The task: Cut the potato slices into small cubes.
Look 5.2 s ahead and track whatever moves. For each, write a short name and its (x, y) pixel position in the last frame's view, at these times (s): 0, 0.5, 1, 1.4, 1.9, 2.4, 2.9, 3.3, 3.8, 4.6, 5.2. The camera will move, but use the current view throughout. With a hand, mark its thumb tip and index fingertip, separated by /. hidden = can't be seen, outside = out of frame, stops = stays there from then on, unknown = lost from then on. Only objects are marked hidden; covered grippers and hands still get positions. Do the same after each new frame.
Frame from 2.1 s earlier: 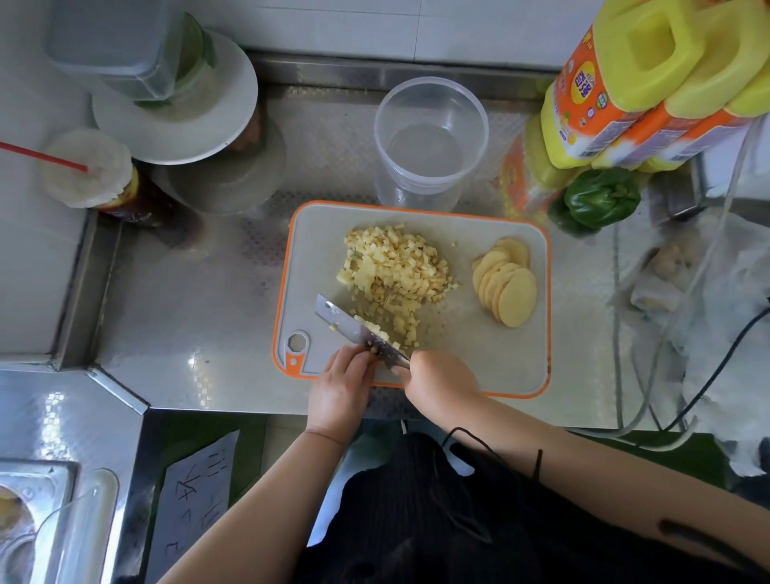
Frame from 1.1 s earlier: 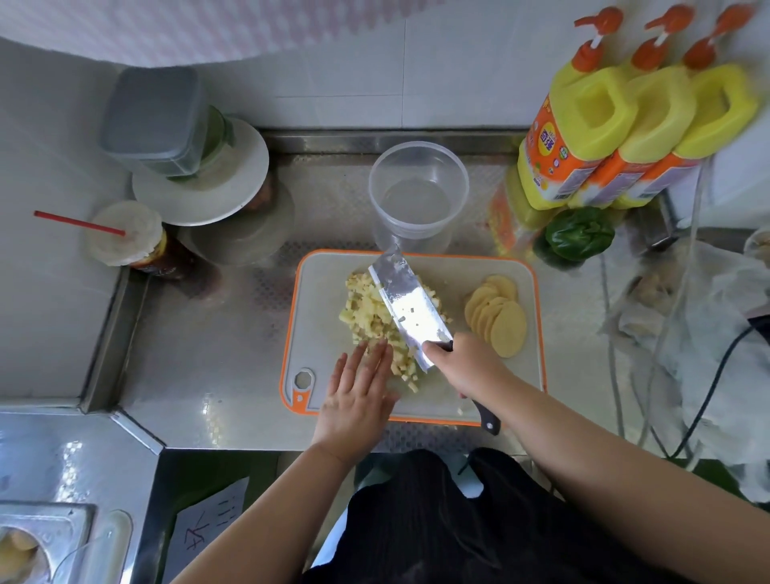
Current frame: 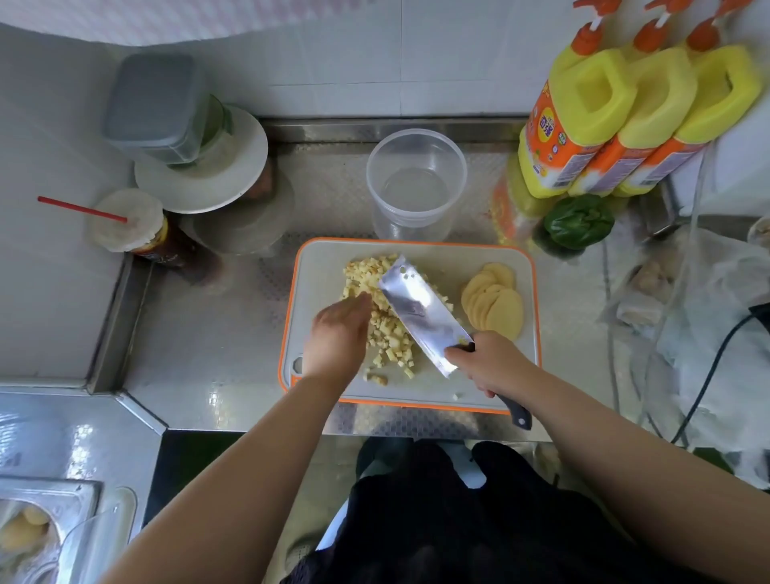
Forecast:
steel cleaver with black handle: (436, 328) (413, 376) (394, 324) (396, 319) (400, 314) (403, 325) (429, 318) (448, 303) (427, 281) (465, 272) (585, 283)
pile of diced potato: (384, 307) (384, 307) (386, 288) (385, 289) (392, 294) stops
left hand: (357, 319)/(364, 297) (346, 291)/(333, 264) (314, 283)/(319, 274) (312, 272)/(320, 258) (424, 363)/(416, 277) (432, 358)/(442, 291) (409, 350)/(407, 275) (402, 337)/(375, 265) (317, 268)/(354, 279) (376, 288)/(374, 273) (504, 327)/(485, 277)
right hand: (450, 354)/(467, 359) (440, 379)/(475, 378) (415, 325)/(448, 329) (417, 325)/(439, 313) (434, 327)/(448, 300) (428, 335)/(444, 309) (455, 337)/(473, 317) (496, 344)/(518, 323) (461, 323)/(455, 307) (479, 308)/(485, 304) (591, 314)/(589, 321)

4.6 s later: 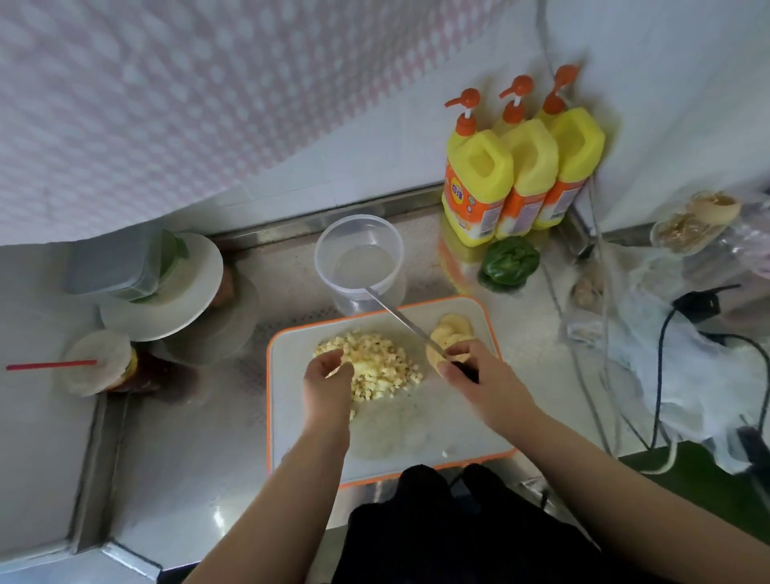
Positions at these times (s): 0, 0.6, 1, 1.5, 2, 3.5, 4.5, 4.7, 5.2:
steel cleaver with black handle: (420, 332) (526, 318) (529, 328) (540, 338) (533, 342) (497, 343) (376, 398) (372, 408) (378, 399)
stack of potato slices: (454, 348) (472, 357) (477, 358) (486, 364) (475, 397) (418, 422) (376, 449) (376, 450) (377, 456)
left hand: (346, 365)/(341, 351) (476, 370)/(447, 327) (477, 367)/(457, 325) (478, 363)/(475, 346) (483, 425)/(479, 364) (400, 453)/(417, 415) (379, 463)/(385, 419) (374, 500)/(376, 448) (377, 496)/(380, 449)
right hand: (440, 363)/(445, 357) (538, 345)/(539, 351) (543, 355)/(545, 361) (553, 361)/(554, 365) (547, 367)/(546, 369) (508, 378)/(510, 382) (395, 391)/(422, 384) (393, 406)/(419, 393) (398, 399)/(429, 392)

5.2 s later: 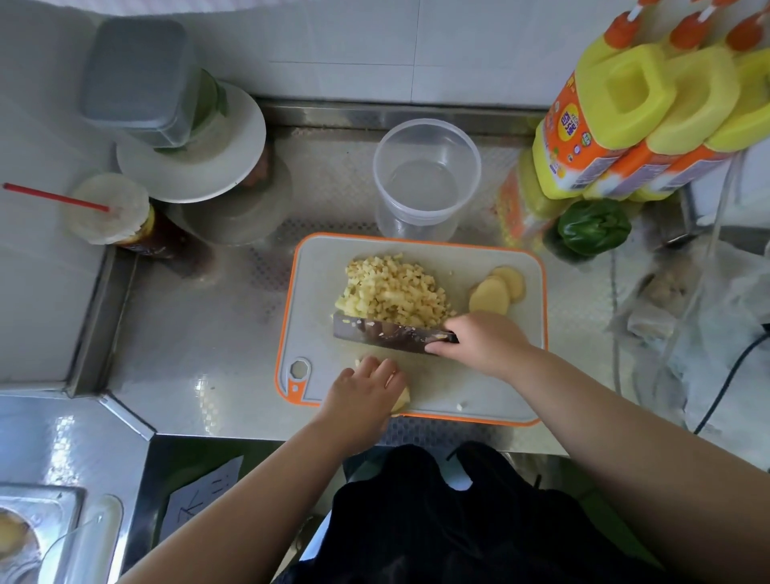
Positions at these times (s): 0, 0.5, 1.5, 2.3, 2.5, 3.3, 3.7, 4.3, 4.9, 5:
steel cleaver with black handle: (403, 337) (406, 327) (419, 335) (398, 361) (396, 360) (400, 364) (408, 361) (394, 373) stops
stack of potato slices: (386, 393) (385, 396) (388, 379) (388, 383) (389, 379) (389, 380) (389, 380) (386, 374) (392, 377) (392, 377)
left hand: (376, 428)/(389, 385) (370, 441)/(383, 396) (389, 374)/(385, 369) (380, 381)/(381, 375) (378, 376)/(379, 371) (389, 334)/(388, 344) (386, 333)/(384, 331) (373, 393)/(379, 388) (405, 342)/(398, 345) (424, 341)/(400, 354)
right hand: (425, 343)/(461, 345) (428, 334)/(465, 338) (447, 354)/(471, 366) (423, 376)/(439, 381) (418, 373)/(434, 381) (437, 383)/(440, 387) (425, 368)/(443, 382) (434, 391)/(437, 392) (420, 380)/(432, 390) (425, 383)/(432, 390)

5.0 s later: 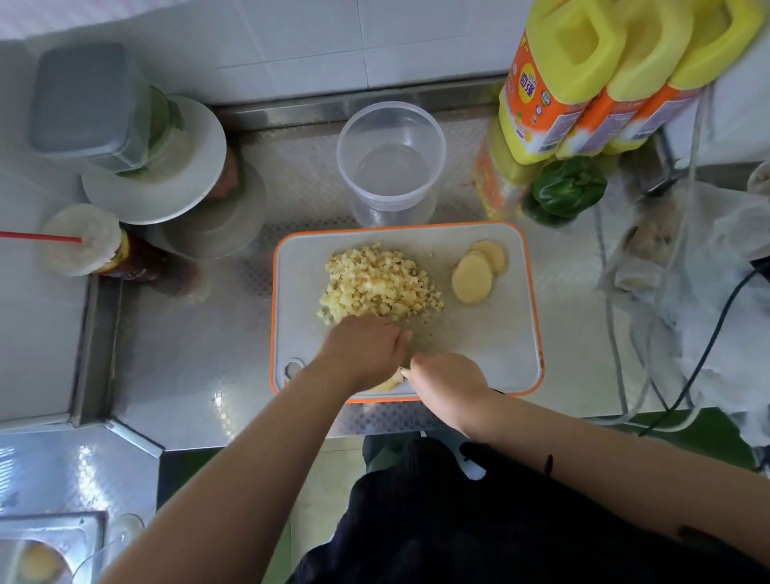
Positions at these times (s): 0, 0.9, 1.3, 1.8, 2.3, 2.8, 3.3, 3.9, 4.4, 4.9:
left hand: (409, 326)/(390, 343) (370, 382)/(371, 382) (372, 377)/(373, 378) (374, 379)/(372, 380) (400, 333)/(385, 348) (419, 326)/(386, 351) (368, 388)/(369, 387) (363, 394)/(369, 386) (362, 379)/(364, 380) (405, 343)/(378, 376)
right hand: (418, 368)/(426, 374) (407, 371)/(430, 381) (415, 375)/(433, 382) (423, 376)/(426, 377) (425, 382)/(426, 389) (404, 371)/(429, 383) (406, 378)/(432, 387) (427, 379)/(424, 383) (411, 379)/(425, 383) (415, 381)/(427, 393)

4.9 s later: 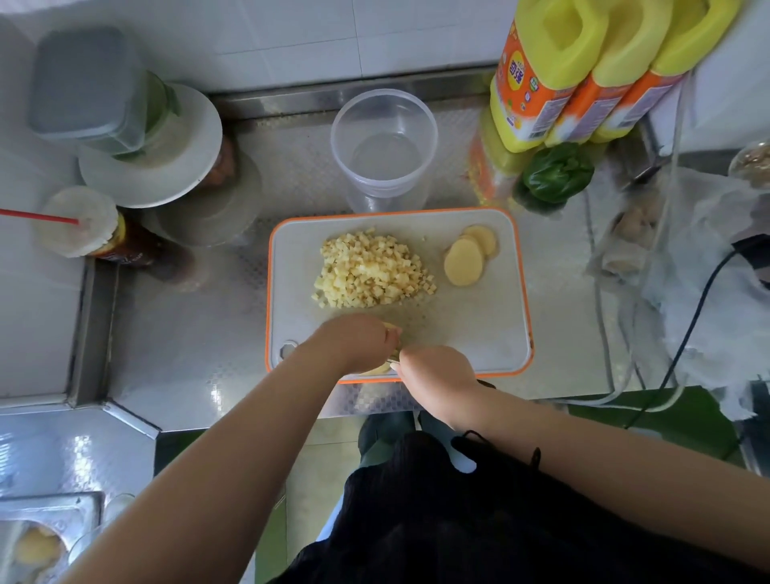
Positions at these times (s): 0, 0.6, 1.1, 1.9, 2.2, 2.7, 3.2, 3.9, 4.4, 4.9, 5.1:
steel cleaver with black handle: (375, 354) (368, 343) (365, 353) (361, 352) (366, 353) (367, 354) (361, 357) (358, 357) (362, 346) (361, 354) (369, 320)
left hand: (397, 323)/(371, 354) (362, 366)/(353, 365) (356, 376)/(363, 369) (357, 382)/(364, 372) (360, 354)/(360, 348) (399, 324)/(382, 330) (365, 383)/(365, 374) (357, 382)/(362, 376) (357, 383)/(364, 374) (356, 381)/(365, 373) (362, 370)/(366, 364)
right hand: (408, 361)/(419, 371) (396, 352)/(422, 362) (396, 361)/(422, 373) (392, 361)/(408, 368) (389, 357)/(409, 371) (390, 375)/(413, 376) (389, 363)/(414, 370) (407, 365)/(408, 371) (384, 356)/(405, 360) (386, 362)/(408, 372) (396, 341)/(424, 356)

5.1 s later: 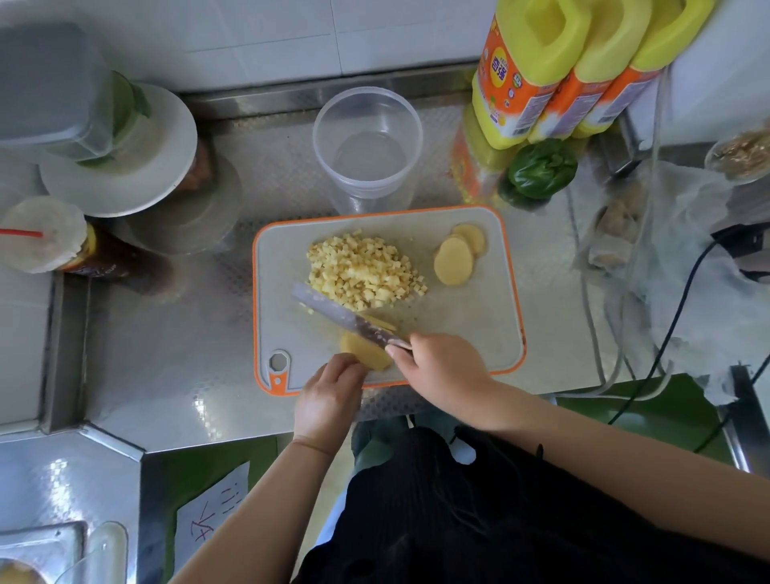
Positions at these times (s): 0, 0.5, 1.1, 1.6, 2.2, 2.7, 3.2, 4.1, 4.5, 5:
steel cleaver with black handle: (362, 325) (421, 284) (401, 293) (371, 319) (369, 327) (372, 333) (365, 325) (364, 334) stops
left hand: (355, 376)/(360, 369) (359, 376)/(380, 320) (380, 360)/(338, 337) (369, 350)/(362, 347) (371, 341)/(366, 342) (367, 347)/(364, 350) (368, 344)/(365, 346) (365, 349)/(363, 351) (358, 353)/(355, 355) (360, 353)/(357, 353)
right hand: (390, 346)/(420, 360) (439, 312)/(462, 329) (427, 313)/(454, 325) (406, 329)/(432, 336) (405, 335)/(419, 338) (401, 342)/(423, 348) (394, 337)/(415, 345) (398, 345)/(412, 351) (392, 344)/(416, 351) (398, 349)/(407, 355)

